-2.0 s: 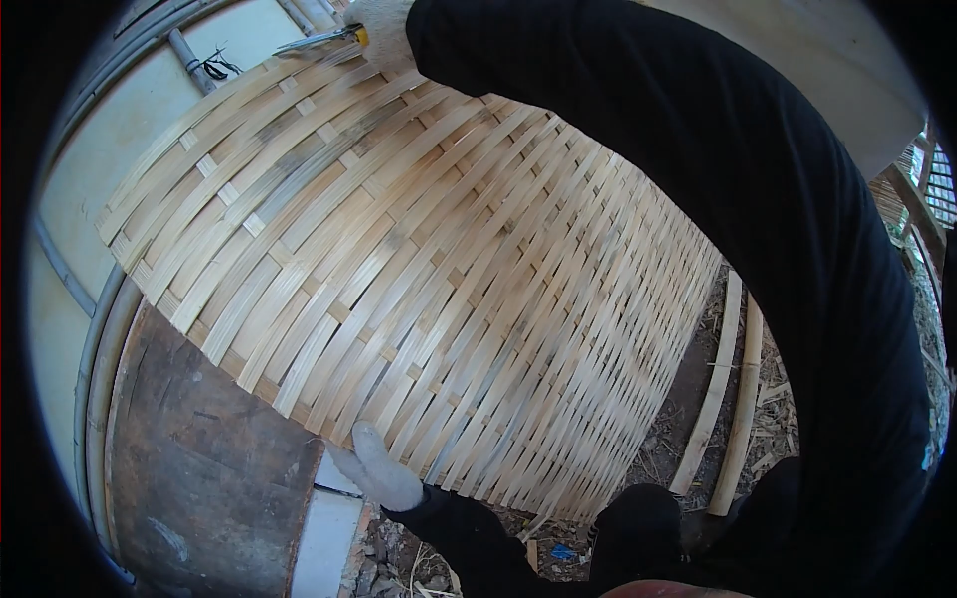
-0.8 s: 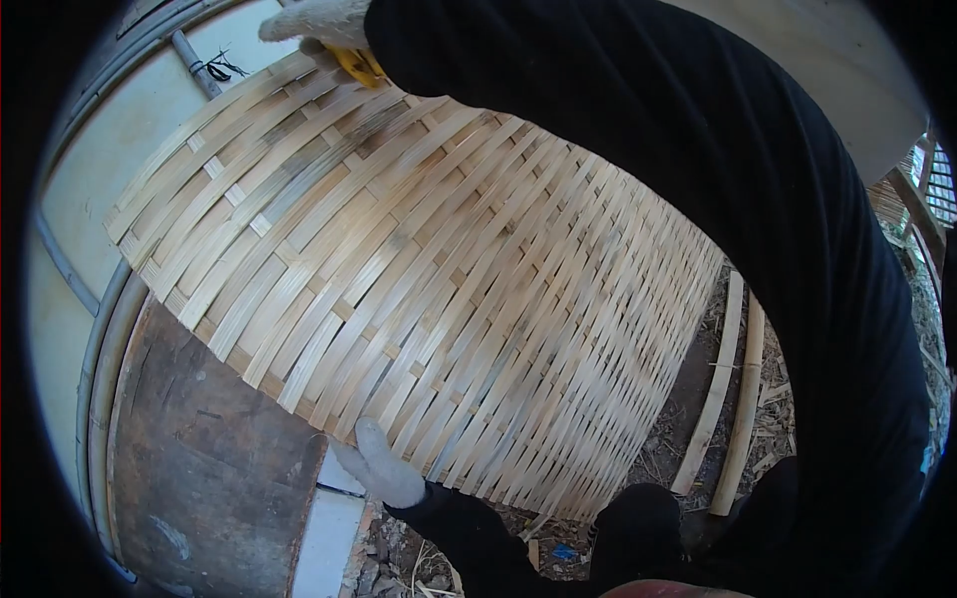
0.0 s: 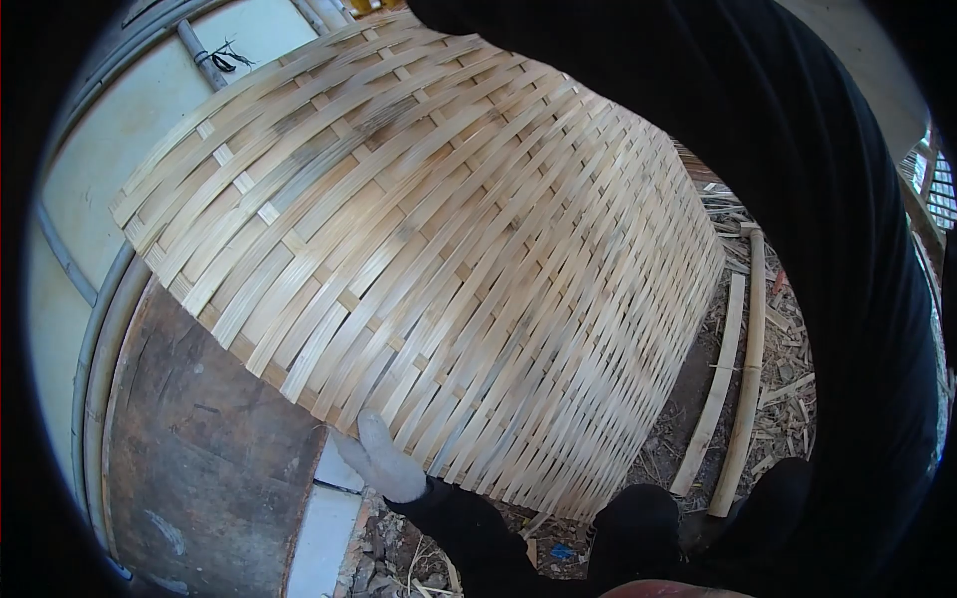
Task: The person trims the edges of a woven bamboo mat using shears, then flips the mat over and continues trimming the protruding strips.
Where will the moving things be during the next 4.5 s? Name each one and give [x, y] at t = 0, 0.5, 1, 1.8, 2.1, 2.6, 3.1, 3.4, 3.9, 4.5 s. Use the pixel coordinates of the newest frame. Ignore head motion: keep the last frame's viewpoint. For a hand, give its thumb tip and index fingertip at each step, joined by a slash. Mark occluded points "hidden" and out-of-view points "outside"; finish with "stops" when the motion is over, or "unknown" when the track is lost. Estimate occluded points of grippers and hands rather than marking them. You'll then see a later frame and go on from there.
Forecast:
woven bamboo mat: [496, 267] [490, 259] [513, 262] [548, 267] [540, 273] [542, 261] [534, 271] [560, 271] [635, 314] [651, 329]
yellow-handled shears: [485, 46] [578, 59] [753, 347] [772, 436] stops

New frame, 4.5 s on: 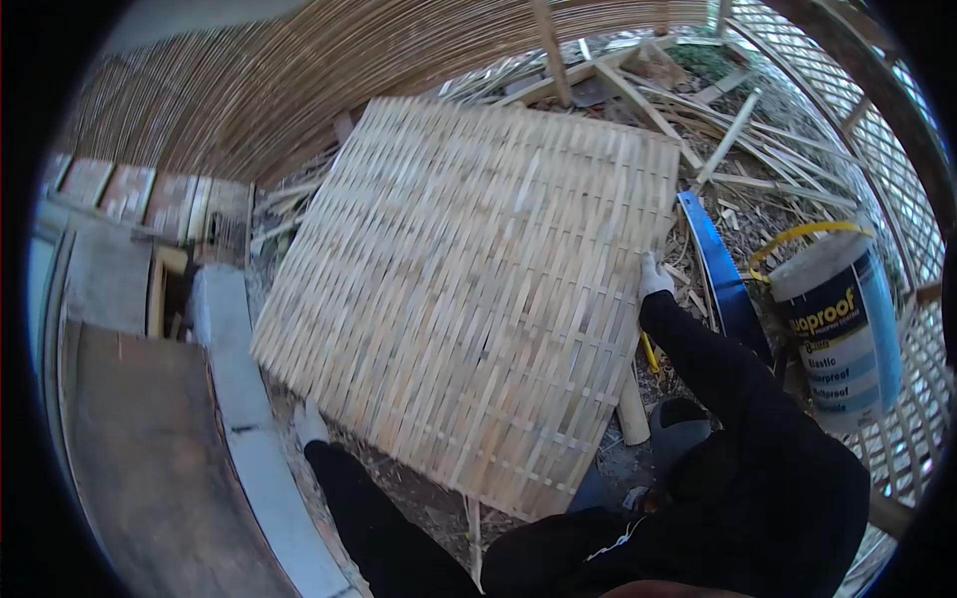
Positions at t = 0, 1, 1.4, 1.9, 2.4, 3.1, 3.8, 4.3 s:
woven bamboo mat: [471, 284] [486, 314] [499, 320] [494, 315] [508, 330] stops
yellow-handled shears: [648, 348] [648, 348] [648, 348] [648, 348] [674, 341] [675, 378] [673, 383] [668, 345]
left hand: [309, 398]/[302, 400] [567, 449]/[588, 430] [528, 476]/[546, 462] [515, 474]/[526, 467] [586, 417]/[586, 418] [600, 345]/[594, 349] [611, 320]/[615, 321] [605, 317]/[608, 317]
right hand: [645, 252]/[641, 257] [641, 293]/[620, 293] [621, 363]/[612, 369] [683, 324]/[689, 312] [684, 309]/[688, 295] [710, 377]/[701, 367] [702, 385]/[681, 368] [667, 311]/[661, 314]

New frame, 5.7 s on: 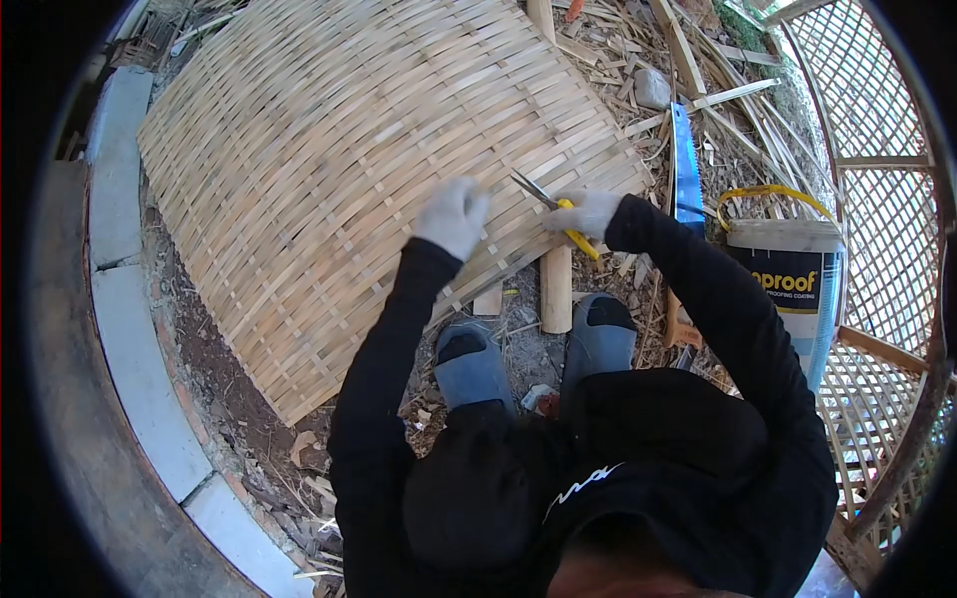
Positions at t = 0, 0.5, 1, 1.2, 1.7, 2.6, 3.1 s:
yellow-handled shears: [558, 208] [548, 193] [539, 199] [531, 198] [529, 193] [538, 209] [582, 266]
left hand: [483, 198]/[474, 191] [476, 162]/[468, 164] [481, 155]/[473, 158] [484, 156]/[476, 158] [479, 151]/[472, 156] [482, 175]/[477, 185] [542, 397]/[540, 385]
right hand: [547, 220]/[556, 226] [536, 209]/[547, 204] [526, 194]/[530, 211] [513, 193]/[519, 211] [514, 183]/[517, 204] [527, 202]/[527, 222] [570, 285]/[571, 286]

